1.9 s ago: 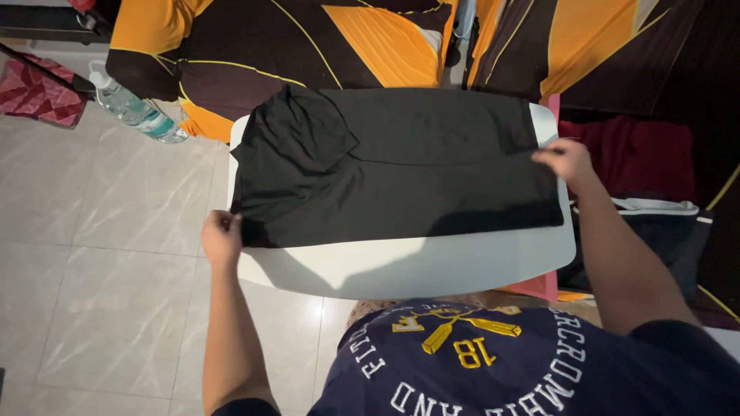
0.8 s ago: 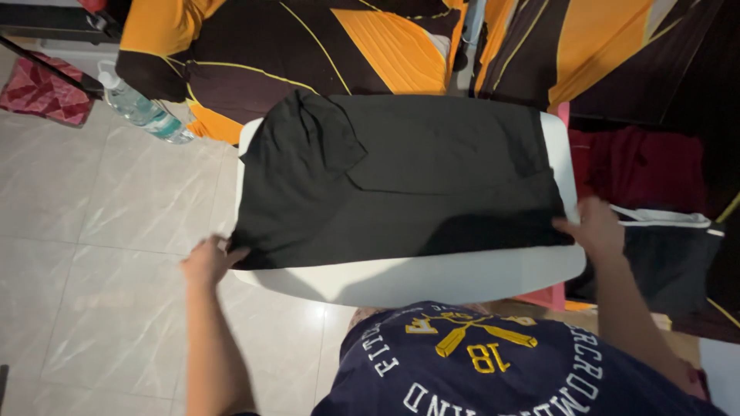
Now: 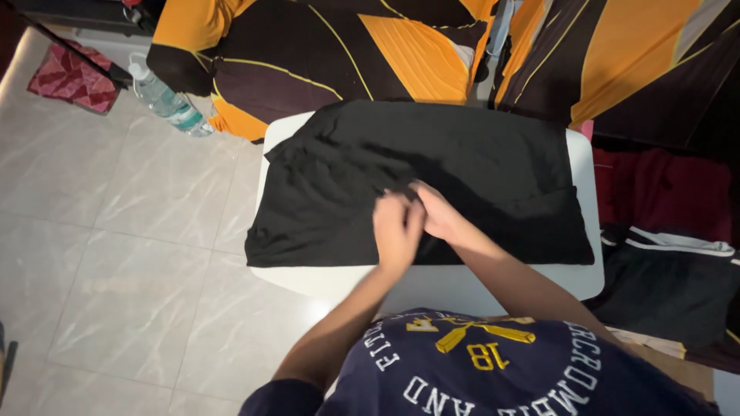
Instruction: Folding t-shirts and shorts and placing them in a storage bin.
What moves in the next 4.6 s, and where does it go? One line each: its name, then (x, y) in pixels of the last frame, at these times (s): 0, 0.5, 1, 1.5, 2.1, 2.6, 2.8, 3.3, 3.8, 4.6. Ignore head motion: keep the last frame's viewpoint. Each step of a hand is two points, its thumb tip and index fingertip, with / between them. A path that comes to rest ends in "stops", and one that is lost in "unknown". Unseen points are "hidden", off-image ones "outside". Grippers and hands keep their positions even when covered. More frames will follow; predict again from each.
black t-shirt: (416, 185) (415, 181) (424, 171) (420, 177) (416, 174) (410, 178) (408, 180) (413, 171) (415, 195) (415, 212)
left hand: (410, 206)/(404, 204) (303, 189)/(296, 167) (316, 213)/(319, 205) (303, 214)/(305, 202) (311, 238)/(313, 225) (289, 246)/(286, 229) (281, 246)/(279, 232) (273, 246)/(271, 236) (313, 166)/(299, 150) (373, 253)/(364, 217)
right hand: (411, 188)/(403, 186) (430, 179)/(421, 180) (493, 207)/(485, 191) (490, 196)/(492, 189) (539, 216)/(537, 211) (544, 210)/(555, 212) (539, 205)/(547, 208) (548, 209)/(564, 198) (545, 171)/(570, 162) (561, 232)/(581, 230)

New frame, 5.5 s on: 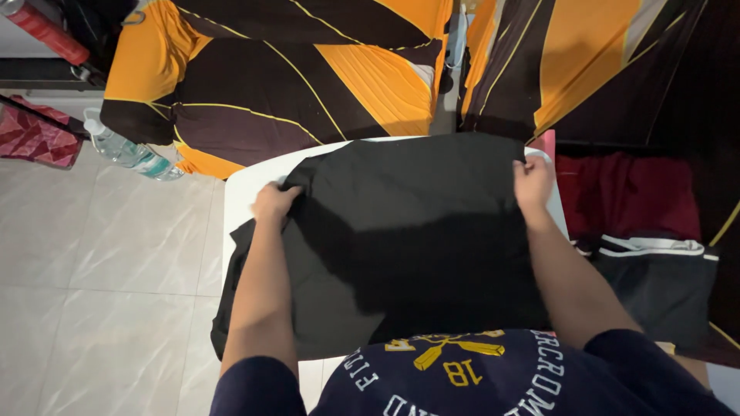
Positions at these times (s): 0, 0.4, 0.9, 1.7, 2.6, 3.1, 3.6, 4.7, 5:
black t-shirt: (387, 243) (407, 243) (393, 267) (379, 264) (377, 258) (384, 260) (384, 258) (379, 233) (368, 236)
left hand: (295, 187)/(271, 185) (296, 167)/(297, 172) (332, 231)/(310, 226) (250, 288)/(260, 280) (206, 222)/(215, 216) (233, 225)/(216, 221) (313, 234)/(286, 213) (254, 262)/(250, 255) (405, 251)/(404, 219)
right hand: (523, 164)/(535, 157) (541, 163)/(538, 153) (529, 247)/(528, 230) (541, 264)/(529, 257) (532, 195)/(530, 196) (534, 193)/(538, 186) (517, 220)/(554, 215) (434, 239)/(442, 212) (419, 236)/(414, 198)

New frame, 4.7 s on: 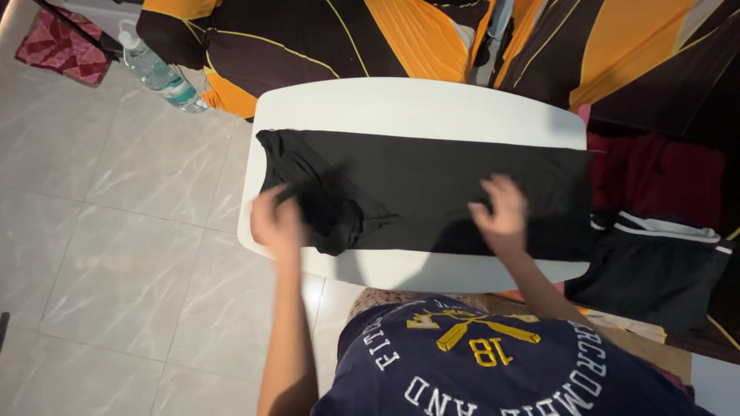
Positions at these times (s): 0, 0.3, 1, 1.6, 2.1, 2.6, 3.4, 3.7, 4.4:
black t-shirt: (422, 194) (420, 193) (416, 196) (415, 199) (414, 203) (417, 209) (410, 206) (410, 202) (398, 201)
left hand: (293, 204)/(289, 197) (468, 212)/(473, 178) (341, 165)/(334, 151) (385, 229)/(384, 220) (393, 181)/(386, 160) (373, 164)/(366, 159) (412, 170)/(421, 178) (446, 188)/(423, 174) (331, 176)/(308, 147)
right hand: (474, 209)/(487, 183) (467, 202)/(471, 161) (584, 196)/(594, 198) (578, 193)/(590, 177) (572, 186)/(577, 190) (589, 195)/(610, 185) (500, 190)/(502, 166) (531, 196)/(533, 189) (529, 202)/(539, 190)

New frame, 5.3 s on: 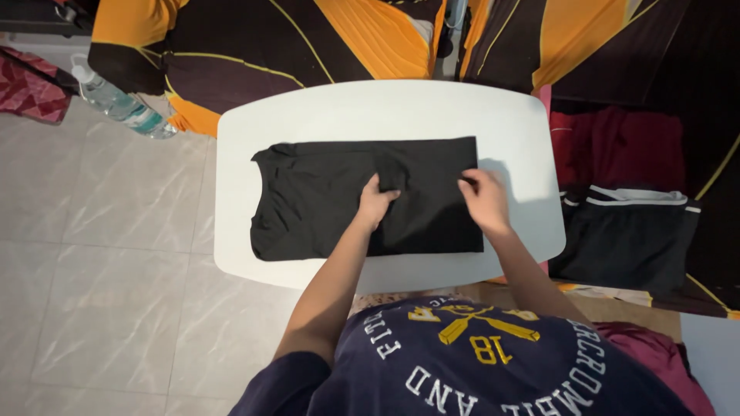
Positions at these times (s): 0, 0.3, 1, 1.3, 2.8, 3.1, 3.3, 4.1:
black t-shirt: (368, 199) (366, 197) (346, 195) (340, 190) (395, 187) (393, 189) (391, 189) (401, 194)
left hand: (396, 181)/(392, 171) (410, 196)/(396, 165) (316, 184)/(309, 172) (294, 175)/(284, 165) (333, 250)/(333, 235) (345, 232)/(332, 215) (332, 225)/(330, 219) (405, 212)/(401, 178)
right hand: (455, 184)/(462, 172) (459, 191)/(476, 177) (366, 179)/(363, 162) (378, 192)/(409, 162) (418, 236)/(411, 232) (409, 244)/(412, 232) (425, 240)/(425, 234) (423, 210)/(427, 184)

